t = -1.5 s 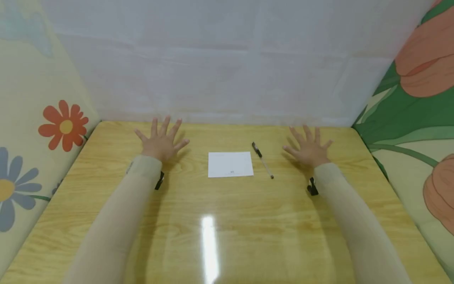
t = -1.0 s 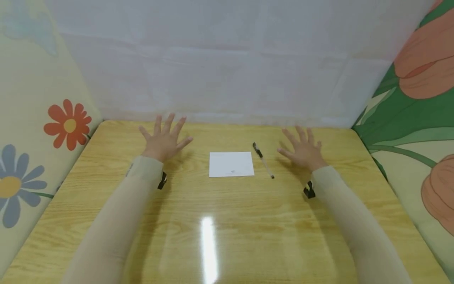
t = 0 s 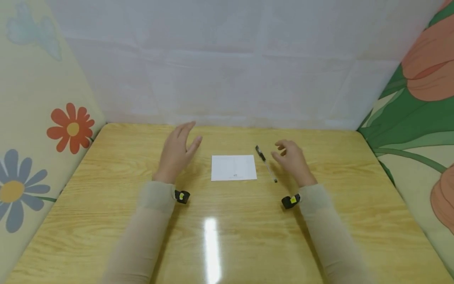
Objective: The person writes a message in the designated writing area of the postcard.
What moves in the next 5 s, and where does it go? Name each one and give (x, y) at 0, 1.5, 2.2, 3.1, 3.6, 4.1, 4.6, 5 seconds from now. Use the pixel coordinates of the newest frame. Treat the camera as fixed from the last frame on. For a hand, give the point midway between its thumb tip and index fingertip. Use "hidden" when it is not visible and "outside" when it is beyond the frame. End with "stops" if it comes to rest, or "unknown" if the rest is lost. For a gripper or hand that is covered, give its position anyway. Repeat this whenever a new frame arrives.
clear pen with black grip: (267, 164) (266, 163) (266, 161) (266, 157) (260, 157) (255, 157) (250, 160) (247, 162)
pen cap with black clip: (258, 150) (258, 150) (258, 150) (257, 149) (249, 147) (244, 147) (236, 150) (233, 152)
left hand: (185, 129) (190, 145) (192, 148) (196, 150) (200, 151) (203, 151) (206, 153) (207, 153)
right hand: (258, 148) (251, 161) (252, 161) (250, 157) (246, 157) (242, 157) (237, 160) (234, 161)

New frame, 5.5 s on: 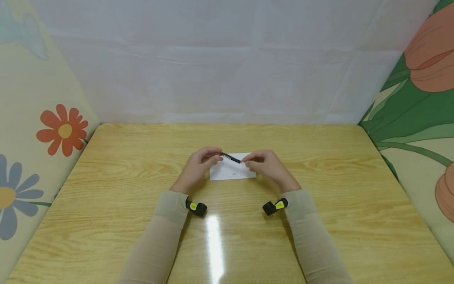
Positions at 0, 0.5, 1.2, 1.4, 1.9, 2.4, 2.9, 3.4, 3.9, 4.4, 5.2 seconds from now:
clear pen with black grip: (241, 162) (240, 162) (236, 160) (235, 159) (232, 152) (236, 153) (239, 154) (243, 156) stops
pen cap with black clip: (226, 155) (223, 157) (219, 155) (217, 154) (212, 148) (215, 149) (217, 151) (221, 154) (223, 155) stops
left hand: (207, 153) (205, 154) (200, 152) (199, 151) (195, 148) (197, 148) (200, 150) (203, 153) stops
right hand: (229, 162) (228, 160) (231, 155) (232, 155) (228, 157) (222, 155) stops

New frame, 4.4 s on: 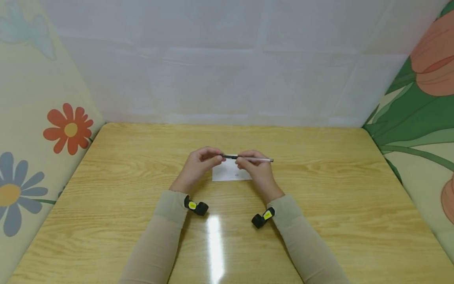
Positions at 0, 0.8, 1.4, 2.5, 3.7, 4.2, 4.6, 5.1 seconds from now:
clear pen with black grip: (248, 159) (248, 158) (247, 159) (246, 159) (243, 162) (243, 163) (243, 163) (257, 157)
pen cap with black clip: (226, 156) (226, 157) (226, 158) (225, 159) (222, 162) (222, 163) (221, 163) (199, 152)
left hand: (209, 156) (209, 156) (208, 156) (207, 159) (204, 161) (203, 163) (204, 163) (181, 153)
right hand: (222, 156) (223, 156) (223, 157) (223, 159) (220, 161) (219, 162) (219, 163) (232, 155)

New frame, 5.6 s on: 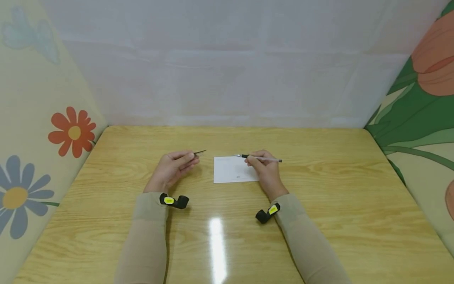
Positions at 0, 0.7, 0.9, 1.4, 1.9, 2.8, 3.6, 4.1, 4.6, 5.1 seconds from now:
pen cap with black clip: (199, 153) (190, 146) (191, 146) (186, 147) (184, 149) (183, 152) (182, 152) (184, 150) (182, 151) (181, 154)
left hand: (181, 154) (174, 148) (174, 148) (169, 148) (168, 149) (166, 153) (165, 154) (169, 149) (183, 149) (194, 155)

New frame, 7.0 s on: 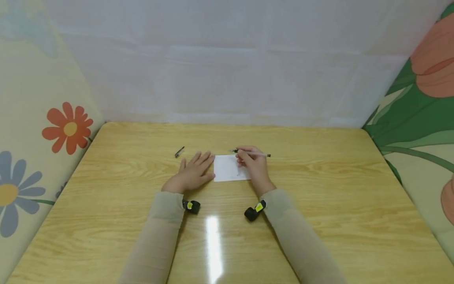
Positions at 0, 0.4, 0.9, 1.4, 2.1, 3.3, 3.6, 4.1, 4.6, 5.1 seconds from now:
clear pen with black grip: (250, 153) (247, 149) (242, 148) (240, 148) (236, 150) stops
right hand: (223, 149) (218, 148) (215, 147) (213, 148) (212, 153) stops

